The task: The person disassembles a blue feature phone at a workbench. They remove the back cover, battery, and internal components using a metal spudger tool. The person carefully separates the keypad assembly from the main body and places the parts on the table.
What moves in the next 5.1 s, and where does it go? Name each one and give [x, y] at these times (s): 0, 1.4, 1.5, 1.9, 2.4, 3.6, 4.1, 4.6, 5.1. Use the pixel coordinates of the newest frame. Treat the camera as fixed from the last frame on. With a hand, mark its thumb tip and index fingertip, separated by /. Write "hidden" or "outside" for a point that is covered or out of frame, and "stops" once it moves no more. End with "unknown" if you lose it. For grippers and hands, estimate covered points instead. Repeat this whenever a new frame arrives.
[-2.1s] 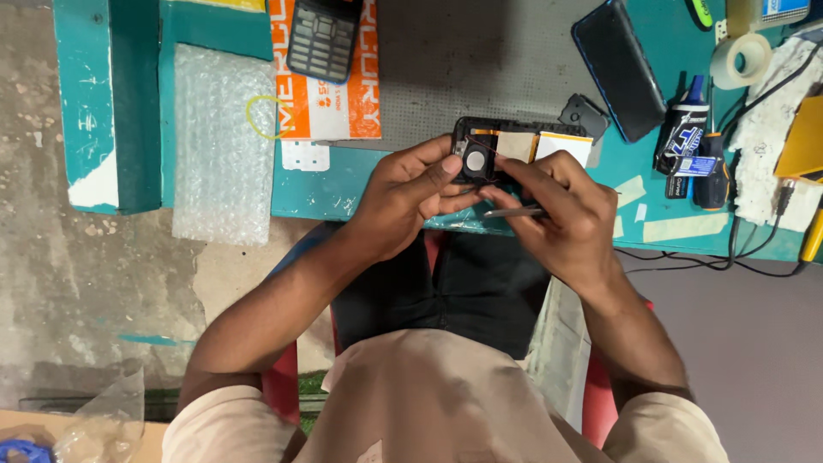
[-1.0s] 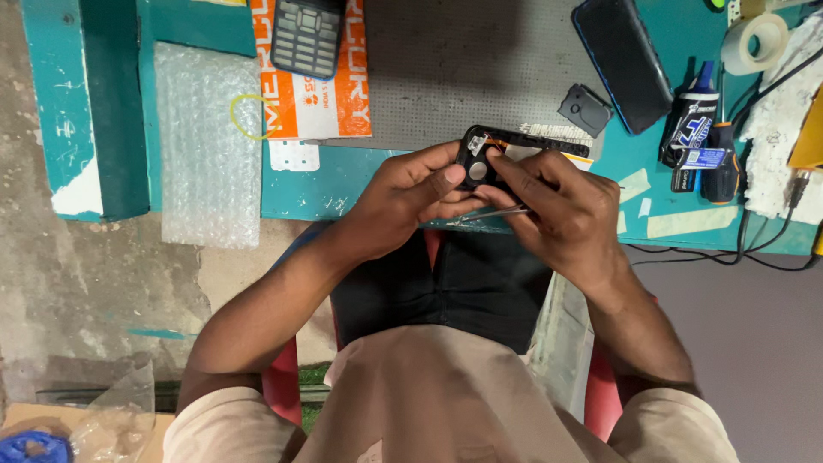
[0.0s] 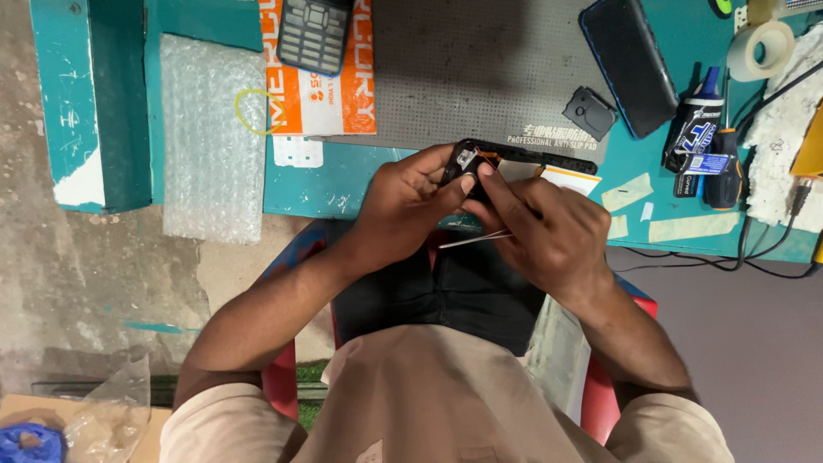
disassembled black feature phone: [519, 172] [500, 202] [502, 204] [519, 220] [525, 173] [520, 179] [517, 189] [521, 193] [504, 191]
metal tweezers: [494, 237] [521, 226] [521, 226] [550, 212] [614, 199] [565, 224] [509, 222] [517, 223] [521, 231]
left hand: [466, 182]/[483, 154] [483, 201]/[507, 163] [484, 203]/[508, 162] [485, 197]/[508, 160] [448, 152]/[467, 120] [458, 164]/[481, 130] [468, 178]/[492, 143] [473, 192]/[494, 147] [464, 179]/[485, 137]
right hand: [466, 207]/[481, 171] [503, 186]/[506, 165] [501, 186]/[505, 165] [510, 188]/[523, 159] [548, 229]/[583, 147] [500, 216]/[577, 137] [474, 211]/[506, 171] [484, 206]/[515, 162] [491, 214]/[529, 158]

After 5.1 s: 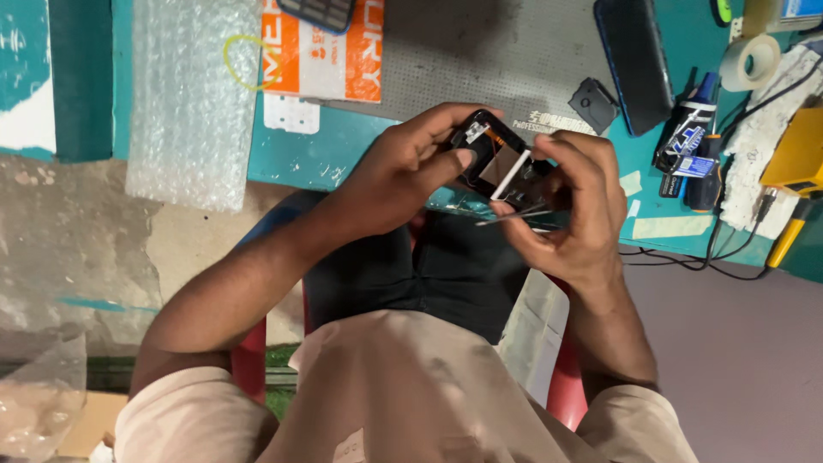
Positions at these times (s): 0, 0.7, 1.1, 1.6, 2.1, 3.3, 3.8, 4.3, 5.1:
metal tweezers: [527, 213] [535, 224] [537, 222] [545, 223] [551, 223] [549, 223] [540, 227] [541, 226] [533, 227]
left hand: [472, 157]/[494, 115] [474, 141]/[473, 121] [475, 146]/[482, 117] [470, 148]/[490, 106] [475, 171]/[503, 116] [469, 165]/[475, 119] [469, 152]/[497, 135] [471, 165]/[494, 125] [466, 159]/[490, 120]
right hand: [495, 195]/[544, 138] [505, 201]/[545, 152] [507, 199]/[547, 149] [513, 201]/[554, 153] [514, 200]/[561, 151] [511, 200]/[560, 154] [504, 205]/[549, 163] [503, 205]/[551, 160] [503, 206]/[546, 155]

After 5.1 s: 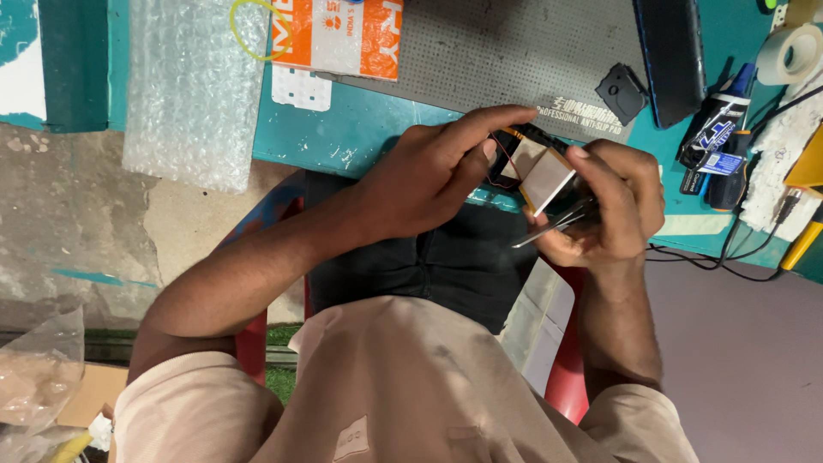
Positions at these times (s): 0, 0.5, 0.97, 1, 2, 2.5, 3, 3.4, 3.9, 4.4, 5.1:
disassembled black feature phone: [535, 172] [537, 174] [541, 163] [539, 160] [500, 78] [484, 57] [483, 59] [486, 36] [475, 26] [479, 28] [467, 27]
metal tweezers: [554, 225] [525, 216] [536, 214] [542, 214] [568, 173] outside outside outside [538, 10] stops
white keypad dome sheet: hidden hidden hidden hidden [503, 143] [489, 124] [490, 122] [498, 103] [499, 85] [501, 86] [492, 80]
left hand: [492, 149]/[523, 108] [499, 157]/[532, 98] [499, 141]/[529, 91] [497, 137]/[528, 88] [477, 107]/[502, 93] [465, 79]/[488, 59] [468, 81]/[485, 64] [469, 67]/[481, 61] [467, 65]/[481, 40] [472, 76]/[481, 54] [464, 72]/[478, 41]
right hand: [525, 201]/[577, 150] [501, 180]/[579, 128] [501, 188]/[589, 113] [503, 190]/[590, 111] [527, 158]/[529, 148] outside outside outside [504, 145]/[524, 111] [503, 126]/[519, 103] [508, 113]/[517, 101]

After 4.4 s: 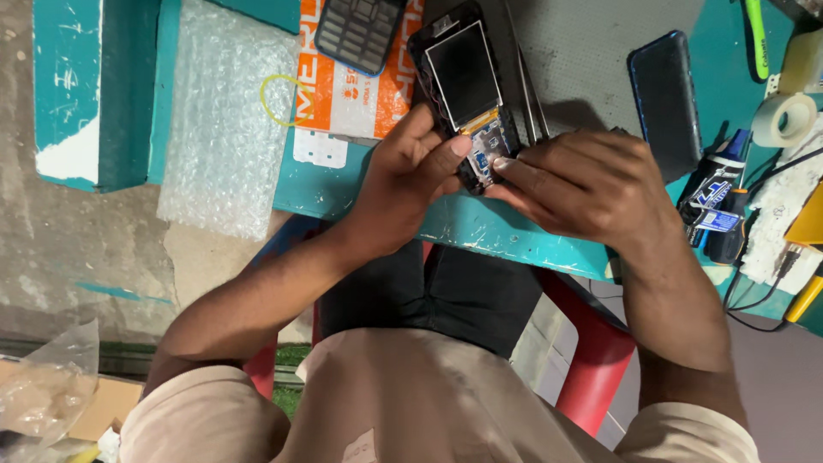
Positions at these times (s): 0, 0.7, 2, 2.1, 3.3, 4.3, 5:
left hand: [462, 142]/[472, 120] [455, 137]/[470, 108] [458, 138]/[465, 114] [458, 138]/[465, 114] [464, 146]/[466, 128] [481, 180]/[474, 111] [480, 178]/[471, 108]
right hand: [493, 184]/[506, 165] [498, 172]/[504, 164] [492, 178]/[502, 169] [492, 175]/[502, 169] [506, 162]/[523, 155] [501, 167]/[524, 164] [510, 165]/[528, 159]

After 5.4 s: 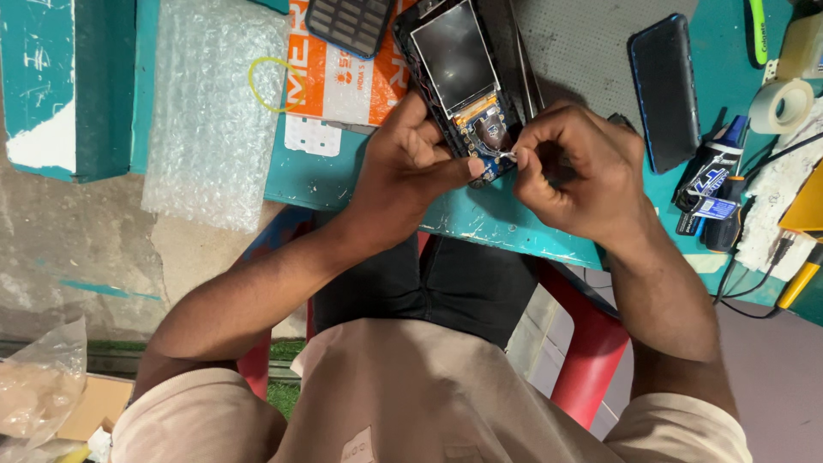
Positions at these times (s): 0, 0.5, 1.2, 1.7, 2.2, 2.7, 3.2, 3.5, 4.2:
disassembled black feature phone: [465, 89] [461, 84] [454, 80] [450, 82] [449, 81] [449, 80] [443, 79] [442, 78] [446, 94]
white keypad dome sheet: [491, 132] [487, 125] [481, 115] [485, 112] [489, 112] [492, 113] [526, 104] [525, 99] [484, 127]
left hand: [480, 166]/[470, 95] [479, 161]/[466, 84] [471, 146]/[460, 93] [469, 145]/[454, 100] [469, 145]/[458, 95] [471, 142]/[455, 95] [465, 139]/[450, 89] [466, 139]/[450, 83] [469, 135]/[462, 100]
right hand: [515, 147]/[533, 145] [512, 148]/[525, 142] [498, 150]/[500, 130] [503, 132]/[515, 130] [511, 129]/[517, 130] [511, 125]/[514, 129] [552, 102]/[550, 113] [562, 103]/[554, 112] [516, 133]/[524, 124]

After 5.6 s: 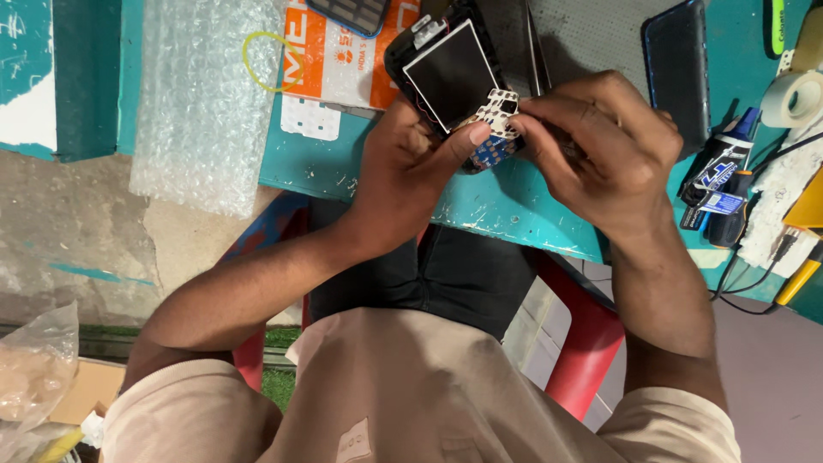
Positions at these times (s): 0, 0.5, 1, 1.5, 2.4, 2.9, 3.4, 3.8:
disassembled black feature phone: [463, 95] [459, 92] [452, 89] [452, 87] [442, 80] [442, 77] [443, 78] [448, 87]
white keypad dome sheet: [495, 116] [498, 119] [502, 111] [505, 108] [499, 98] [499, 96] [499, 100] [502, 108]
left hand: [473, 134]/[469, 101] [474, 133]/[470, 102] [473, 130]/[470, 95] [474, 128]/[468, 105] [464, 119]/[457, 87] [465, 116]/[458, 81] [466, 118]/[459, 86] [466, 130]/[458, 82]
right hand: [513, 111]/[531, 97] [526, 102]/[543, 110] [570, 70]/[578, 82] [580, 69]/[585, 84] [654, 93]/[632, 119] [612, 132]/[625, 102] [713, 206]/[594, 125] [582, 111]/[586, 71]

